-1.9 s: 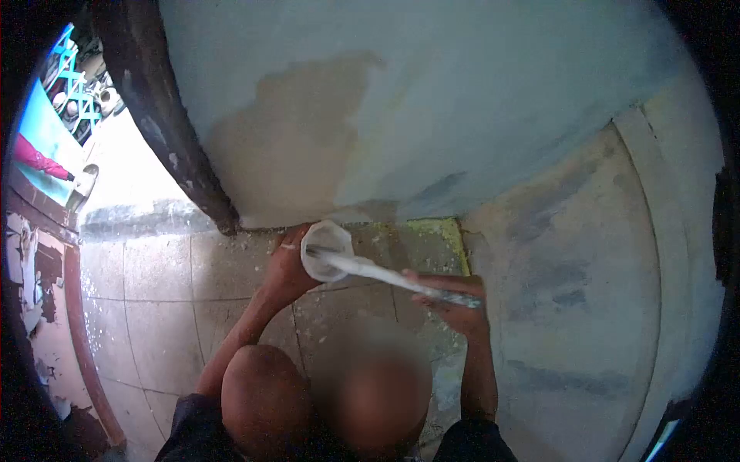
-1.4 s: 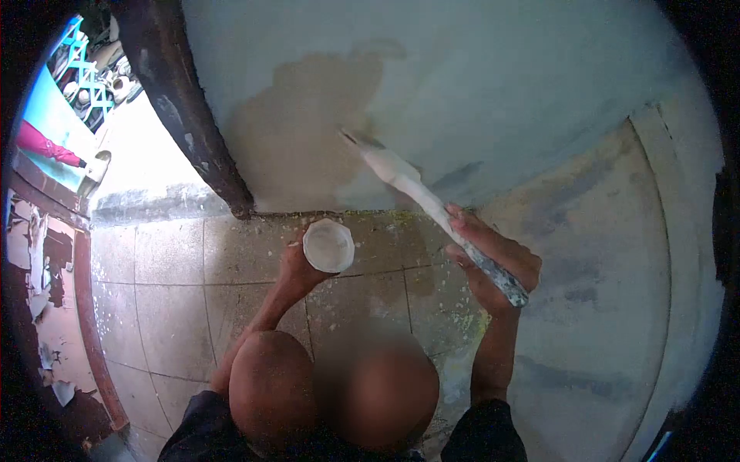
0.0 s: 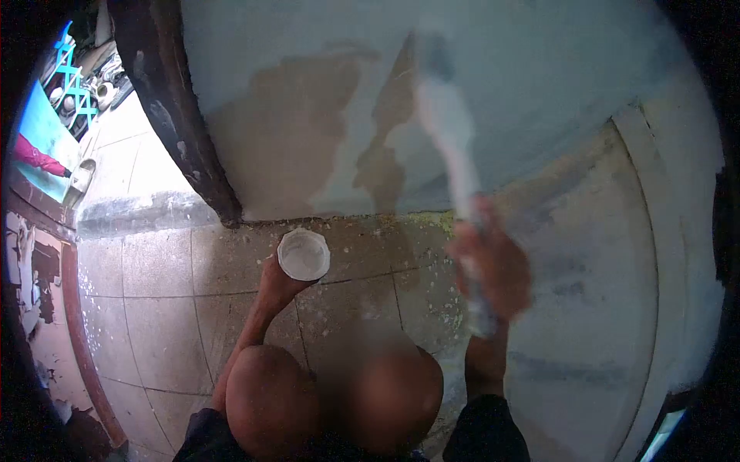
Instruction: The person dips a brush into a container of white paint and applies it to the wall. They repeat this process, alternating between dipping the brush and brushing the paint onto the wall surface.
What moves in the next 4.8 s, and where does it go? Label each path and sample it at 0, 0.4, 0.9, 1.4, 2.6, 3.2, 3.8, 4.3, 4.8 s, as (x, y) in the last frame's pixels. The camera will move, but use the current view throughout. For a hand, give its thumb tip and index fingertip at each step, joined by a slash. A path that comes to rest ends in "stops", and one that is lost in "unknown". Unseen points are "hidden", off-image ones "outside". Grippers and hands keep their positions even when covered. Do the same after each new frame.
white paintbrush: (458, 167) (368, 249) (564, 139) (366, 249) (412, 215) (582, 173) (373, 248) (513, 174) (368, 256)
left hand: (319, 272)/(296, 237) (316, 275)/(293, 236) (319, 272)/(299, 236) (317, 274)/(298, 238) (305, 281)/(286, 245) (311, 280)/(291, 242) (309, 279)/(289, 242) stops
right hand: (450, 250)/(463, 229) (376, 279)/(370, 261) (553, 217)/(572, 191) (384, 276)/(374, 266) (413, 262)/(416, 245) (558, 239)/(572, 233) (388, 273)/(377, 266) (478, 237)/(489, 218) (380, 280)/(374, 270)

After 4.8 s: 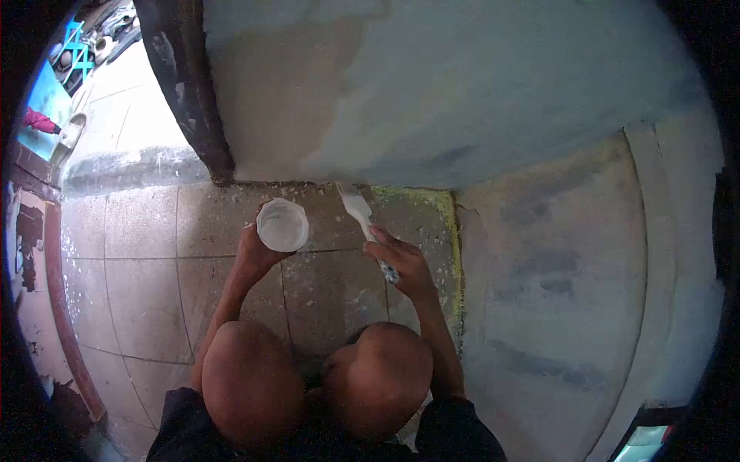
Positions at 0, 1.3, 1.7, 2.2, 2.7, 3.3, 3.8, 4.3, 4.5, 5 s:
white paint cup: (282, 225) (295, 244) (289, 236) (290, 232) (303, 234) stops
white paintbrush: (367, 226) (322, 271) (359, 240) (409, 221) (608, 160) (617, 165) (417, 223) (621, 157) (496, 152) (585, 110)
left hand: (297, 243)/(278, 203) (301, 255)/(298, 221) (300, 251)/(289, 213) (302, 250)/(289, 212) (318, 250)/(301, 214) (323, 260)/(308, 222) (309, 254)/(296, 215) (313, 253)/(298, 217) stops
right hand: (377, 253)/(371, 241) (352, 289)/(325, 285) (385, 269)/(381, 256) (473, 238)/(461, 233) (593, 227)/(601, 230) (586, 236)/(593, 235) (432, 275)/(438, 249) (606, 246)/(589, 232) (512, 231)/(512, 229) (551, 179)/(577, 140)

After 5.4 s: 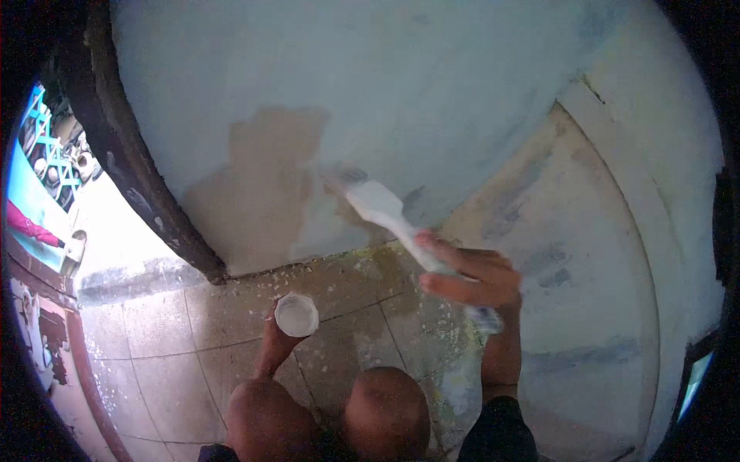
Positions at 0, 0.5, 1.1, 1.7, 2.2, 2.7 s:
white paintbrush: (401, 229) (395, 216) (448, 175) (478, 155) (389, 297) (319, 352)
right hand: (427, 279)/(422, 256) (415, 259)/(400, 243) (448, 220)/(459, 185) (472, 217)/(480, 185) (425, 332)/(415, 321) (352, 365)/(333, 365)

